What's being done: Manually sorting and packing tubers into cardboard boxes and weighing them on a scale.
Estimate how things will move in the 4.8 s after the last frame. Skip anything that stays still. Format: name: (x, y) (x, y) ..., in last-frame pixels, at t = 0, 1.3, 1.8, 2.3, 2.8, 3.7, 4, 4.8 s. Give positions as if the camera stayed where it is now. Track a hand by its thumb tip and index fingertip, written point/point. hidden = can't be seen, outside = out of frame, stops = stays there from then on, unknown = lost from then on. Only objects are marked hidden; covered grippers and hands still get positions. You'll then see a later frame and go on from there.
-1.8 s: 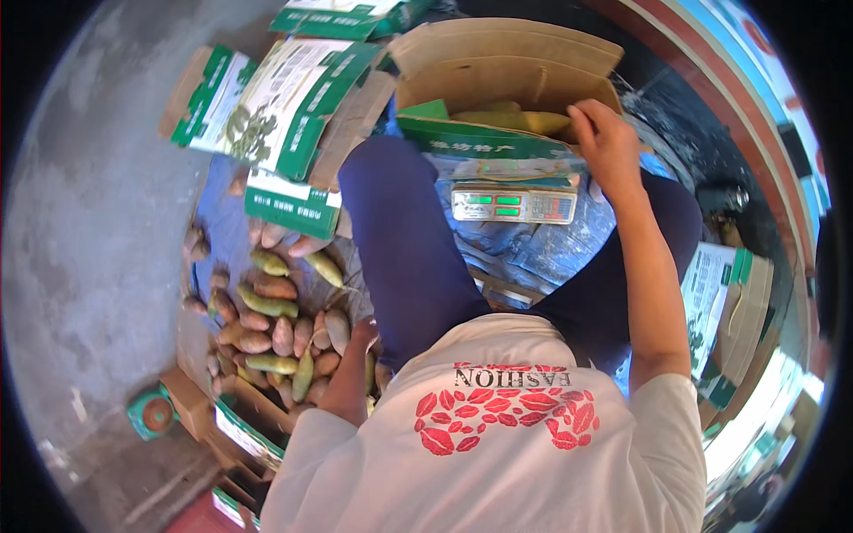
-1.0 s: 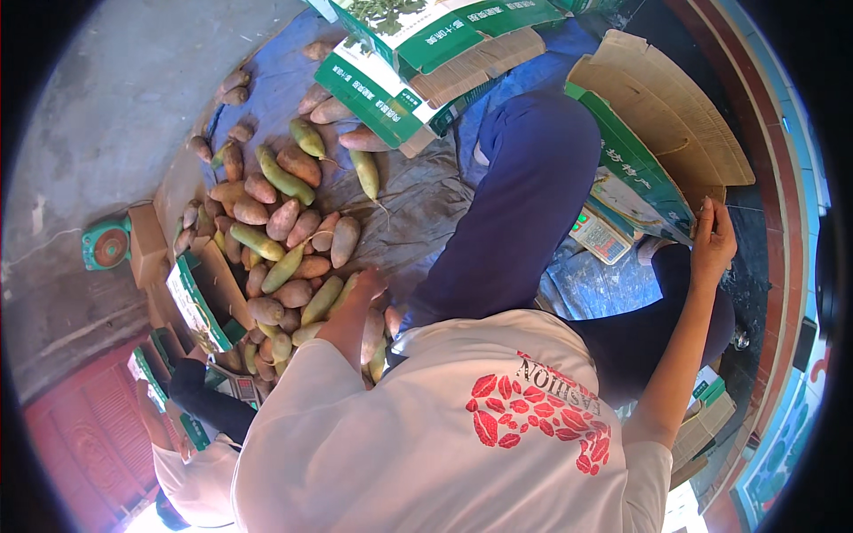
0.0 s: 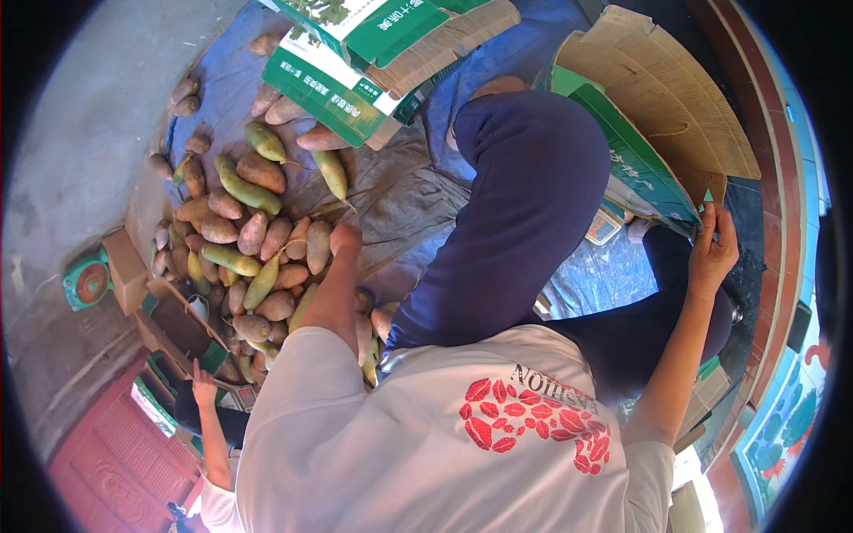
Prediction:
short green radish with thin root: (331, 173) (331, 173) (348, 182) (341, 172) (355, 168) (370, 115) (380, 85) (628, 102)
left hand: (357, 230)/(353, 230) (367, 230)/(363, 238) (382, 236)/(375, 241) (352, 199)/(353, 200) (303, 153)/(311, 166) (330, 124)/(339, 139) outside/(297, 22) (715, 43)/(703, 78)
right hand: (713, 207)/(711, 205) (714, 205)/(711, 203) (711, 202)/(709, 200) (701, 197)/(702, 197) (709, 201)/(709, 202) (718, 209)/(719, 208) (722, 211)/(722, 209) (732, 222)/(730, 223)

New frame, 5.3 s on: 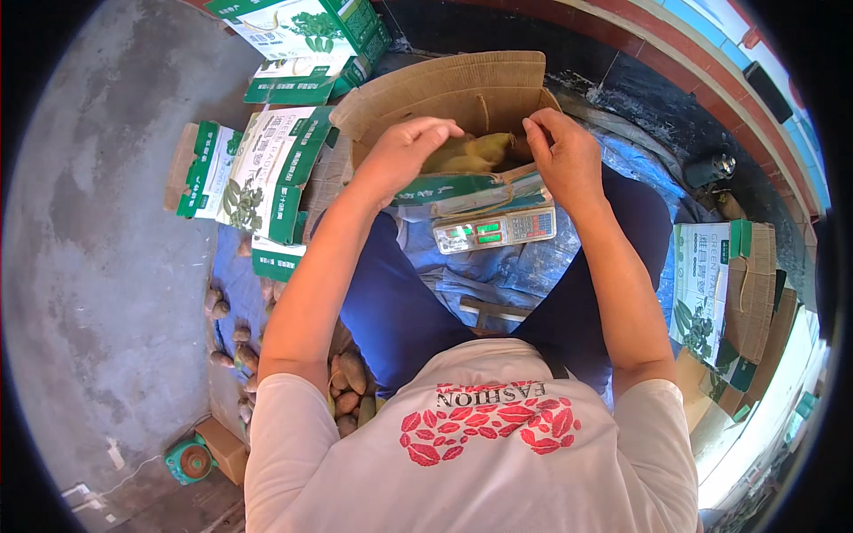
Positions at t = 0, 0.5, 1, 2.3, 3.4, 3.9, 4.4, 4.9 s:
left hand: (452, 132)/(464, 143) (276, 199)/(292, 194) (353, 329)/(353, 327) (425, 398)/(414, 384) (441, 403)/(438, 398) (433, 406)/(427, 399) (390, 360)/(375, 345) (391, 330)/(385, 334)
right hand: (534, 124)/(539, 125) (528, 126)/(534, 126) (521, 131)/(528, 130) (529, 134)/(535, 132) (537, 132)/(544, 130) (531, 134)/(538, 132) (529, 137)/(534, 134) (531, 141)/(537, 140)

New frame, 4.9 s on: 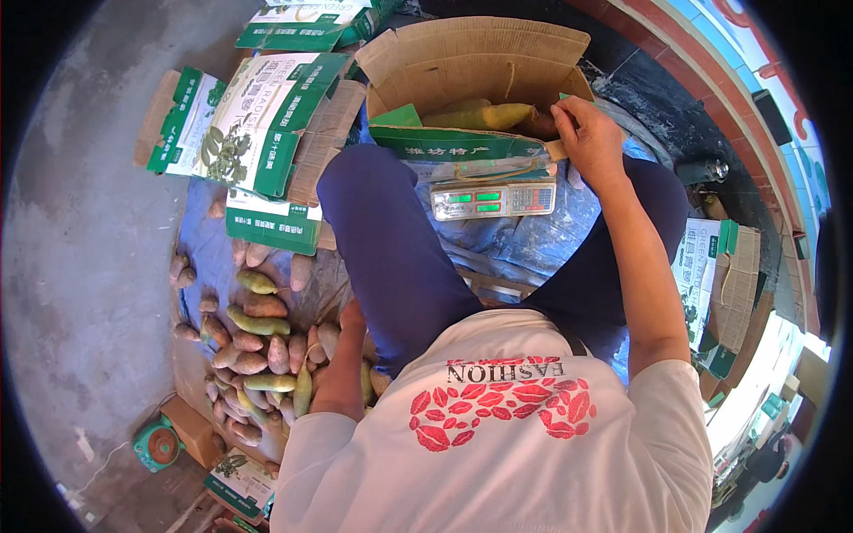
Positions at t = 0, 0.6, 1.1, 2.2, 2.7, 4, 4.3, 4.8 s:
large reddish-brown sweet potato: (352, 314) (275, 255) (389, 105) (490, 129) stops
left hand: (368, 303)/(362, 308) (276, 276)/(256, 281) (379, 132)/(350, 105) (355, 107)/(344, 86) (343, 107)/(338, 86) (368, 131)/(355, 107) (359, 141)/(348, 117) (362, 137)/(351, 116)
right hand: (561, 111)/(564, 111) (547, 144)/(553, 143) (549, 141)/(550, 138) (554, 113)/(555, 111) (549, 108)/(551, 104) (529, 102)/(528, 97) (523, 122)/(513, 115) (501, 123)/(509, 111)

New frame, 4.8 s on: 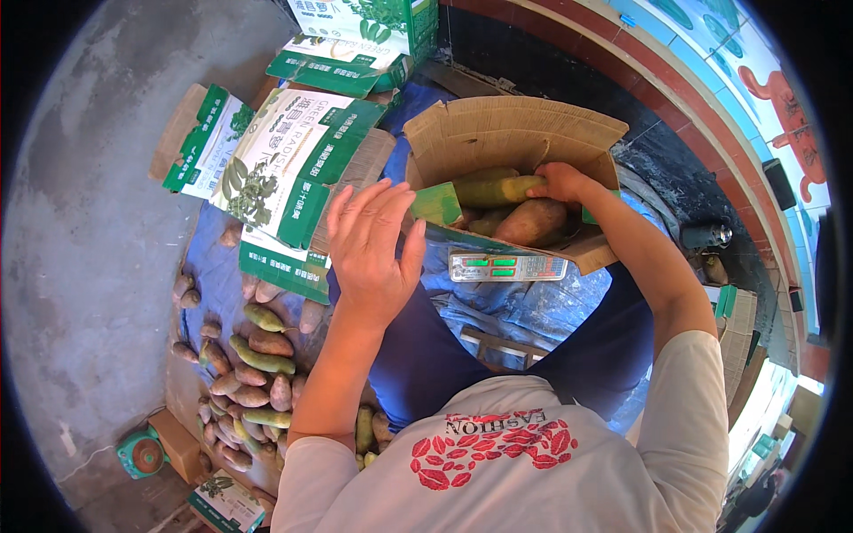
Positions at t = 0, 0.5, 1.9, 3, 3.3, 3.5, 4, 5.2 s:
open green and white cardboard box: (513, 184) (513, 184) (507, 208) (489, 172) (494, 183) (517, 180) (648, 287) (630, 399)
open green and white cardboard box: (730, 326) (730, 326) (730, 326) (730, 326) (730, 326) (730, 326) (730, 326) (714, 334)
long green radish: (498, 191) (526, 165) (307, 366) hidden hidden hidden hidden hidden
left hand: (420, 220)/(412, 197) (430, 211)/(421, 186) (319, 382)/(299, 380) (444, 221)/(444, 199) (440, 217)/(433, 206) (467, 212)/(459, 201) (640, 297)/(644, 292) (447, 163)/(443, 140)
right hand: (532, 194)/(539, 180) (555, 151)/(573, 145) (648, 243)/(633, 237) (554, 129)/(559, 107) (562, 148)/(562, 147) (602, 164)/(600, 161) (703, 317)/(704, 322) (685, 346)/(689, 342)

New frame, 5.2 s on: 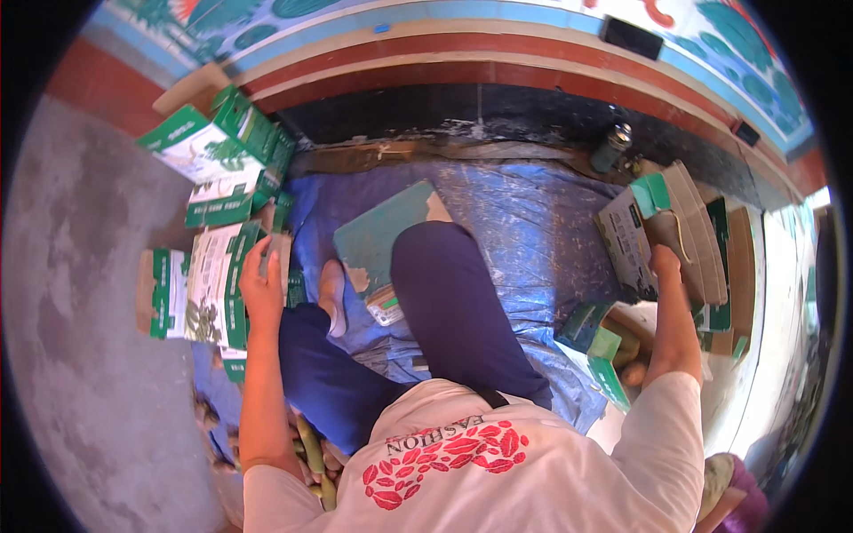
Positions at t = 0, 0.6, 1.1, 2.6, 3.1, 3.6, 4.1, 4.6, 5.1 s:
open green and white cardboard box: (660, 237) (491, 154) (338, 230) (357, 225) (357, 216) stops
elongated brown sweet potato: hidden hidden hidden hidden (410, 460) (410, 460) (421, 457) (390, 441) (327, 413)
left hand: (276, 255)/(270, 240) (269, 261)/(263, 251) (259, 271)/(256, 261) (254, 360)/(249, 356) (381, 450)/(378, 451) (416, 453)/(401, 452) (440, 442)/(432, 433) (416, 433)/(411, 423) (378, 411)/(358, 404)
right hand: (652, 266)/(656, 259) (534, 191)/(538, 186) (401, 234)/(403, 232) (379, 235)/(372, 223) (359, 150)/(355, 141) (419, 83)/(422, 82) (461, 80)/(464, 86) (446, 99)/(448, 101) (372, 116)/(371, 118)

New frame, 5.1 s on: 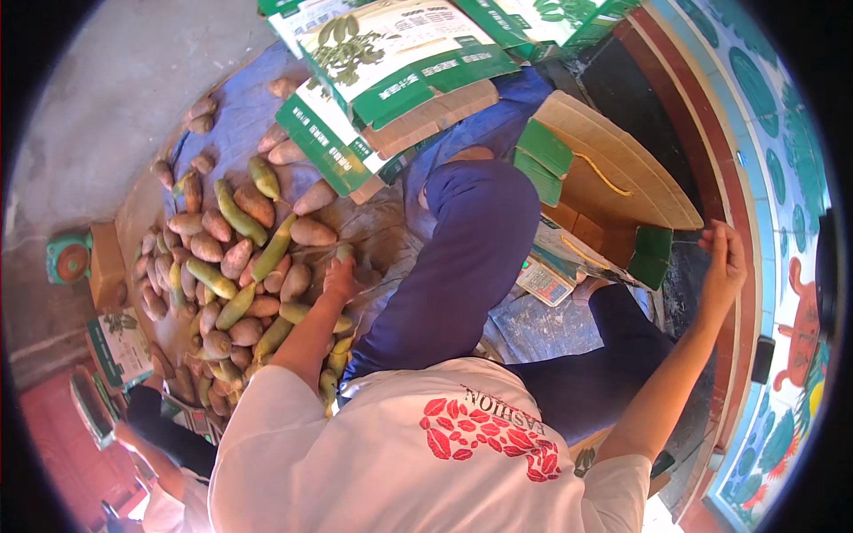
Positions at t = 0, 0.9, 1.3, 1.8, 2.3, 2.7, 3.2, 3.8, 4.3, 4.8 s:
open green and white cardboard box: (600, 197) (598, 202) (600, 202) (588, 195) (587, 188) (583, 197) (578, 191) stops
elongated brown sweet potato: (344, 259) (338, 210) (530, 117) (621, 239) (588, 233) hidden hidden hidden hidden hidden
left hand: (366, 290)/(356, 264) (332, 215)/(320, 197) (418, 96)/(406, 62) (565, 207)/(564, 172) (535, 209)/(538, 184) (548, 251)/(542, 234) (526, 232)/(517, 219) (534, 227)/(524, 216) (530, 218)/(527, 216) (580, 240)/(584, 227)
right hand: (722, 229)/(716, 221) (701, 236)/(698, 234) (699, 233)/(695, 230) (660, 227)/(660, 228) (648, 224)/(648, 222) (640, 220)/(644, 220) (635, 224)/(639, 222) (633, 225)/(636, 218) (632, 225)/(636, 223) (630, 216)/(633, 213)

